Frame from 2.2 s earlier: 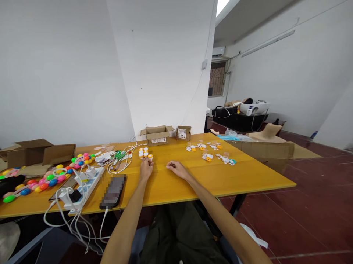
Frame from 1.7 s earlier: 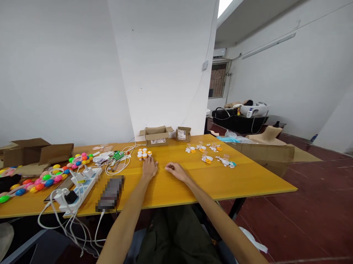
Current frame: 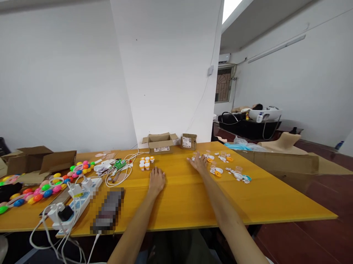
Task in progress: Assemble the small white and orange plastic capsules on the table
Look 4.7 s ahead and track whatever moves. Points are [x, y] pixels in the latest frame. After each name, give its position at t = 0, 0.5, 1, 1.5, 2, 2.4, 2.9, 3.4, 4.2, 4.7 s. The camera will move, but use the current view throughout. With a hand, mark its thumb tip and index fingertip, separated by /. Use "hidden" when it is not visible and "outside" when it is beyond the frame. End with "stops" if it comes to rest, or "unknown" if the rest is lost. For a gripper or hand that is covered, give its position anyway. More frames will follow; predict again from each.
bunch of small white plastic parts: [193, 159] [193, 160] [186, 163] [178, 166] [166, 175] [173, 183] stops
left hand: [162, 174]/[161, 171] [161, 175]/[161, 172] [160, 176]/[160, 173] [161, 175]/[160, 173] [164, 172]/[165, 168] [169, 178]/[170, 171] [168, 180]/[173, 176] [168, 186]/[175, 183] [166, 184]/[172, 181] [165, 182]/[172, 178]

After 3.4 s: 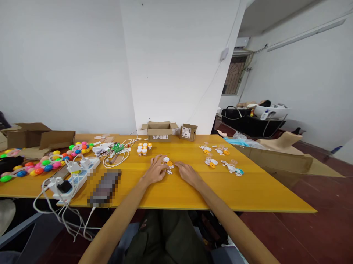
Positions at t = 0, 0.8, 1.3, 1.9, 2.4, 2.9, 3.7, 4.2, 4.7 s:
left hand: [163, 171]/[169, 169] [161, 169]/[167, 167] [160, 168]/[167, 164] [163, 165]/[166, 166] [160, 164]/[165, 165] [160, 166]/[166, 165] [164, 171]/[166, 172] [160, 165]/[163, 165] [161, 168]/[165, 168]
right hand: [180, 169]/[171, 165] [179, 170]/[169, 165] [176, 169]/[169, 169] [176, 166]/[170, 167] [170, 172]/[170, 172] [174, 168]/[171, 169] [177, 166]/[172, 167] [174, 168]/[170, 169] [172, 169]/[169, 171]

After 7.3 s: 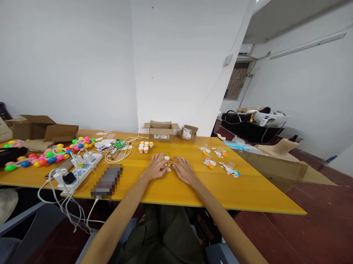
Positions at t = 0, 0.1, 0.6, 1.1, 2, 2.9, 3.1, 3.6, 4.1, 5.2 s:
orange capsule base: [170, 163] [170, 163] [171, 164] [171, 165] [177, 164] [177, 163] [177, 163] [177, 164] [175, 166] [173, 169]
right hand: [173, 166]/[168, 164] [172, 166]/[168, 164] [173, 167]/[169, 168] [172, 166]/[168, 168] [179, 162]/[176, 165] [179, 162]/[174, 163] [180, 164]/[175, 164] [176, 164]/[175, 166] [174, 166]/[173, 165] [171, 170]/[171, 168]

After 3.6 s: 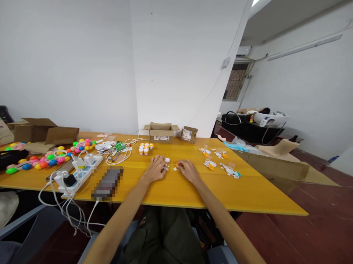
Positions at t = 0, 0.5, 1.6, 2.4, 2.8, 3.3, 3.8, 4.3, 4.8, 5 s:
orange capsule base: [177, 166] [176, 167] [173, 170] [173, 170] stops
left hand: [164, 170]/[166, 168] [165, 170]/[167, 167] [164, 170]/[167, 167] [161, 170]/[167, 166] [162, 169]/[168, 165] [163, 170]/[167, 170] [159, 166]/[164, 165] [157, 165]/[162, 164] [160, 166]/[167, 164] [161, 167]/[168, 165]
right hand: [177, 165]/[175, 167] [174, 168]/[173, 167] [172, 171]/[171, 170] [176, 167]/[172, 168] [177, 168]/[171, 169] [181, 167]/[176, 167] [176, 169]/[173, 169] [173, 170]/[170, 172] [174, 169]/[166, 166] [173, 169]/[166, 167]

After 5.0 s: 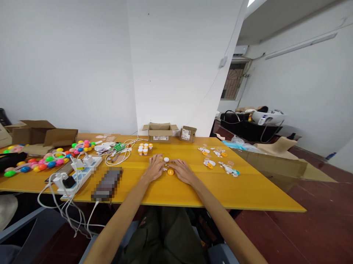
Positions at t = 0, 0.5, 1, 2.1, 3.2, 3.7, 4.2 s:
left hand: [160, 167]/[167, 165] [160, 167]/[165, 167] [161, 166]/[165, 167] [166, 167]/[168, 170] [168, 169]/[170, 173] stops
right hand: [173, 169]/[165, 167] [172, 167]/[169, 170] [173, 167]/[171, 170] [171, 169]/[170, 172] [170, 171]/[170, 174] stops

